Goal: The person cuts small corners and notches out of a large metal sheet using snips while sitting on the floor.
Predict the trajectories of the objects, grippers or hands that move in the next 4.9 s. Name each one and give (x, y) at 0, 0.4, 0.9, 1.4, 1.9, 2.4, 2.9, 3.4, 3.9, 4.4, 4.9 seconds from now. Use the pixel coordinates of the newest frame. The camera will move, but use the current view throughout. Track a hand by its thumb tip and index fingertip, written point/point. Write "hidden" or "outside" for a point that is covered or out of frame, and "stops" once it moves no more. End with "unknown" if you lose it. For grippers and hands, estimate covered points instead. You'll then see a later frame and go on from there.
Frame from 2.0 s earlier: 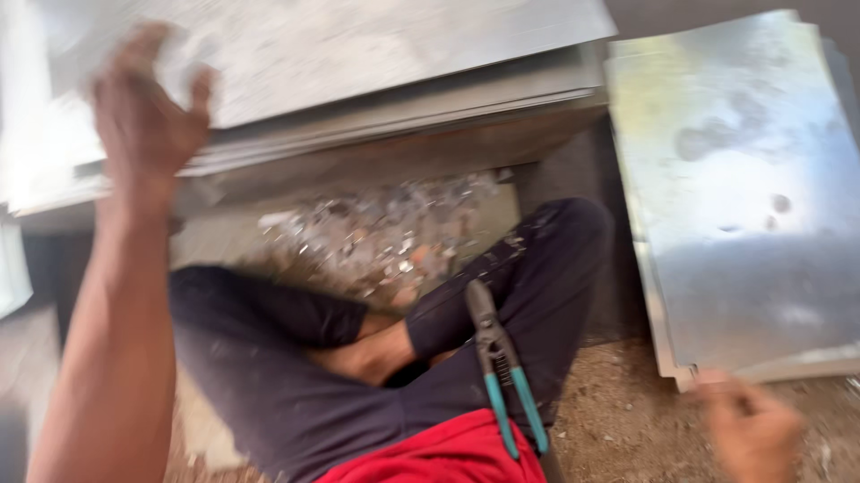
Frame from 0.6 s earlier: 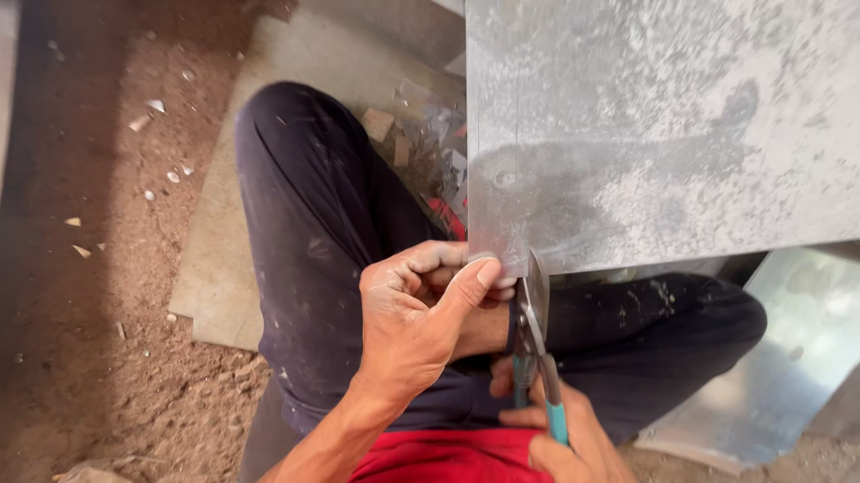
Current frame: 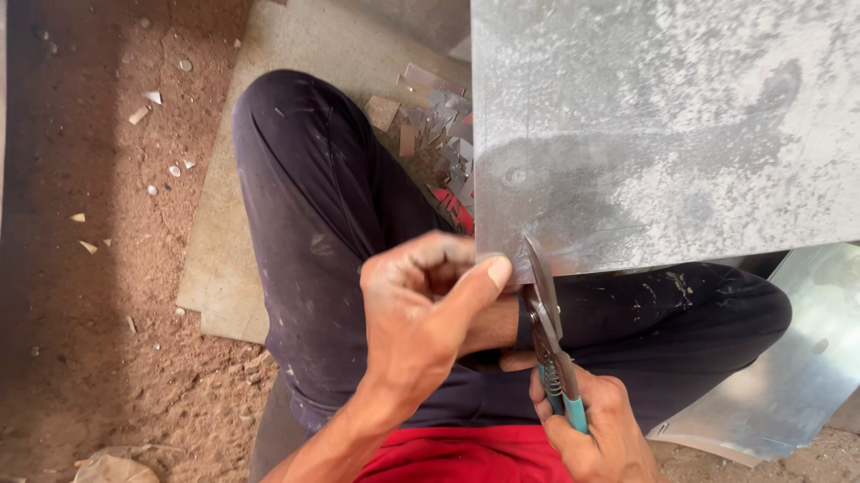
teal-handled tin snips: (552, 342) (594, 387) (694, 396) (686, 378) (677, 397) (574, 379) (547, 334) (541, 332) (653, 414) (695, 401) (681, 398)
metal sheet with white mottling: (672, 127) (702, 151) (699, 204) (705, 213) (632, 163) (801, 189) (736, 169) (738, 169) (707, 149) (725, 205) (760, 211)
left hand: (501, 249)/(498, 262) (543, 237)/(531, 287) (703, 324)/(700, 316) (710, 323)/(706, 313) (719, 326)/(678, 293) (492, 258)/(487, 255) (517, 261)/(518, 246) (521, 253)/(518, 248) (628, 274)/(623, 297) (701, 329)/(691, 319) (728, 336)/(708, 320)
right hand: (552, 409)/(529, 383) (606, 459)/(569, 404) (616, 453)/(598, 388) (614, 421)/(598, 414) (631, 433)/(625, 415) (553, 446)/(536, 424) (531, 434)/(493, 362) (528, 411)/(520, 402) (598, 477)/(575, 450) (614, 458)/(588, 396) (614, 436)/(603, 422)

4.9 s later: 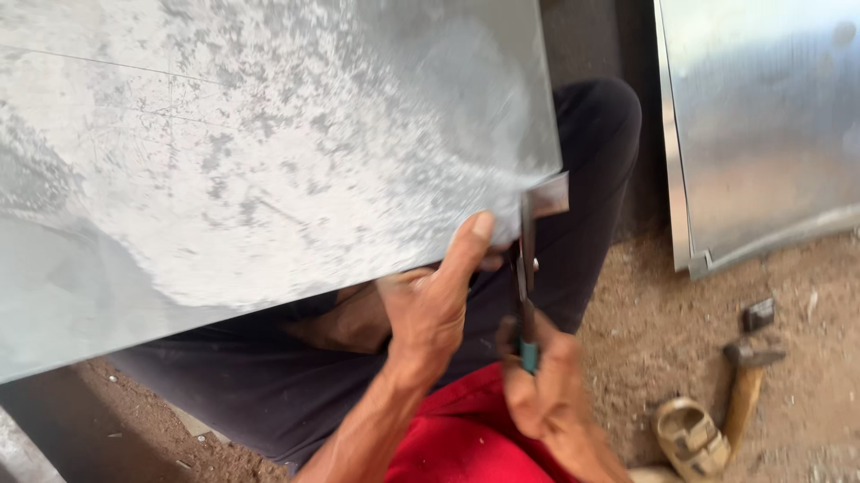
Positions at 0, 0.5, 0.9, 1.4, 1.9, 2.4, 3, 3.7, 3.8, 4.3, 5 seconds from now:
teal-handled tin snips: (525, 293) (549, 257) (535, 276) (372, 317) (361, 308) (355, 295) (501, 293) (520, 277) (527, 276) (523, 286) (352, 297)
metal sheet with white mottling: (269, 141) (133, 185) (106, 144) (80, 136) (69, 149) (183, 94) (219, 176) (183, 164) (168, 174) (113, 194) (179, 117)
left hand: (480, 220)/(477, 209) (408, 260)/(395, 231) outside (143, 313)/(154, 289) (154, 318)/(162, 303) (105, 200)/(160, 221) (447, 221)/(455, 211) (427, 226)/(425, 211) (437, 210)/(443, 206) (35, 338)/(35, 316) (196, 275)/(210, 259)
right hand: (521, 355)/(516, 343) (548, 337)/(546, 330) (525, 354)/(514, 346) (380, 417)/(361, 365) (360, 414)/(345, 359) (368, 374)/(373, 364) (483, 377)/(462, 326) (537, 339)/(538, 316) (544, 339)/(543, 319) (522, 353)/(519, 355) (347, 391)/(329, 341)

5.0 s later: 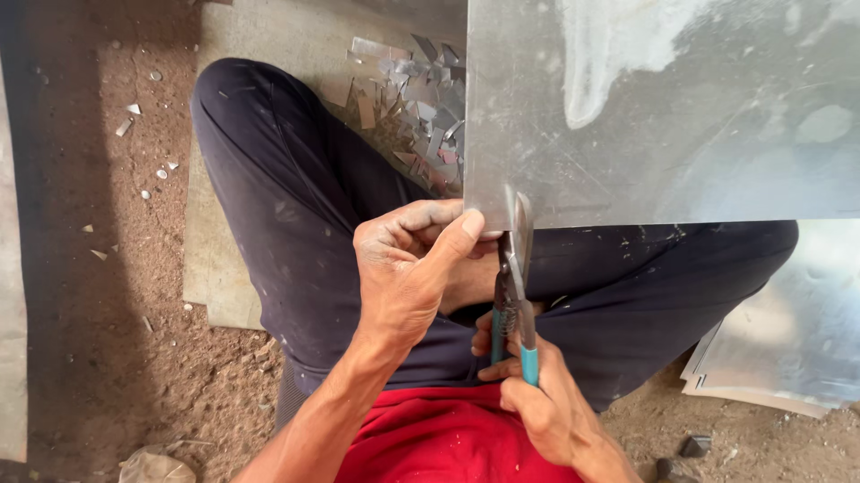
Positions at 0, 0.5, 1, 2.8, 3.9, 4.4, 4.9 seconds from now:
teal-handled tin snips: (515, 295) (532, 302) (614, 369) (608, 360) (608, 360) (591, 347) (526, 308)
metal sheet with white mottling: (665, 107) (688, 125) (509, 87) outside (826, 275) stops
left hand: (473, 220)/(481, 209) (503, 171)/(494, 199) (653, 269)/(639, 278) (329, 150)/(339, 125) outside (241, 23)/(181, 28) (387, 179)/(400, 168)
right hand: (511, 386)/(480, 326) (525, 375)/(521, 376) (600, 434)/(572, 382) (650, 278)/(609, 277) (657, 382)/(650, 367) (580, 380)/(580, 364) (548, 382)/(524, 327)

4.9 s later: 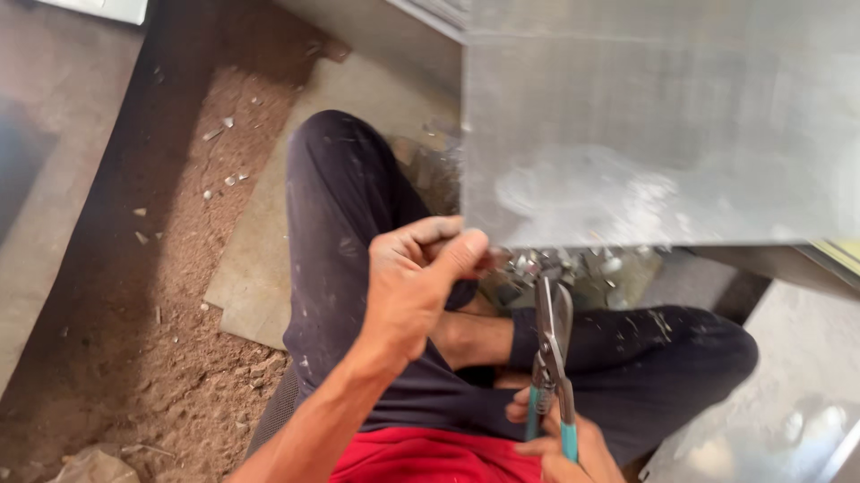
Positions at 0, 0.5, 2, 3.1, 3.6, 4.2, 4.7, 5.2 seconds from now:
teal-handled tin snips: (551, 365) (504, 289) (762, 371) (639, 396) (501, 319) (495, 290) (685, 427) (742, 430)
metal sheet with rust spots: (665, 121) (603, 117) (578, 206) (502, 149) (613, 159) (587, 154) (579, 161) (574, 223)
left hand: (475, 236)/(482, 231) (470, 233)/(476, 228) (685, 311)/(684, 304) (254, 210)/(267, 192) (459, 250)/(467, 242) (456, 239)/(462, 235) (576, 281)/(558, 331) (655, 354)/(653, 348)
right hand: (543, 449)/(526, 394) (525, 417)/(494, 353) (634, 433)/(613, 381) (581, 435)/(569, 426) (503, 416)/(473, 364) (504, 388)/(496, 383) outside/(573, 435) outside/(596, 423)

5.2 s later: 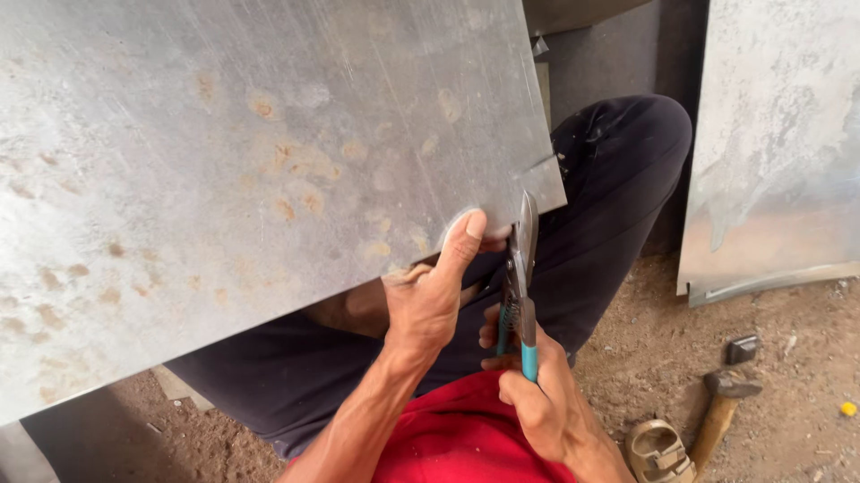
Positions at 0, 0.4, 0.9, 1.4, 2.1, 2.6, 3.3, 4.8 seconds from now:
teal-handled tin snips: (519, 295) (522, 286) (543, 299) (507, 280) (351, 291) (347, 289) (495, 286) (488, 269)
metal sheet with rust spots: (269, 148) (265, 166) (90, 168) (94, 124) (83, 69) (73, 85) (139, 142) (73, 151)
left hand: (474, 227)/(482, 217) (476, 234)/(482, 224) (466, 207)/(437, 188) outside (130, 271)/(150, 252) (114, 271)/(131, 262) (344, 213)/(370, 213) (124, 279)/(139, 278)
right hand: (508, 379)/(485, 319) (508, 363)/(500, 348) (528, 356)/(517, 333) (512, 349)/(503, 345) (367, 395)/(351, 322) (367, 377)/(352, 349) (481, 370)/(464, 314) (487, 319)/(486, 319)

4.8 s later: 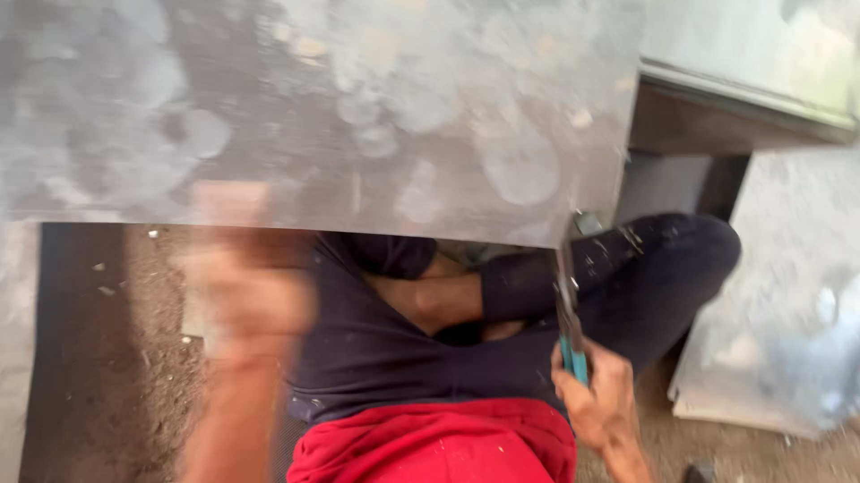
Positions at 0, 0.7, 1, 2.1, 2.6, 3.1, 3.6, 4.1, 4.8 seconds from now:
teal-handled tin snips: (568, 319) (445, 285) (450, 280) (583, 353) (580, 342) (574, 385) (570, 368) (570, 368) (578, 383)
metal sheet with rust spots: (316, 107) (457, 86) (446, 90) (564, 149) (579, 153) (461, 74) (573, 42) (821, 293) outside
left hand: (304, 222)/(298, 226) (367, 212)/(370, 207) (368, 215)/(370, 210) (627, 276)/(614, 268) (631, 281)/(622, 268) (673, 272)/(654, 258) (359, 164)/(360, 170) (747, 285)/(742, 270) outside
right hand: (558, 362)/(554, 362) (446, 366)/(426, 332) (455, 357)/(440, 337) (565, 415)/(546, 358) (566, 401)/(554, 389) (577, 408)/(612, 379) (627, 309)/(610, 322) (692, 442)/(686, 434) (548, 408)/(578, 384)

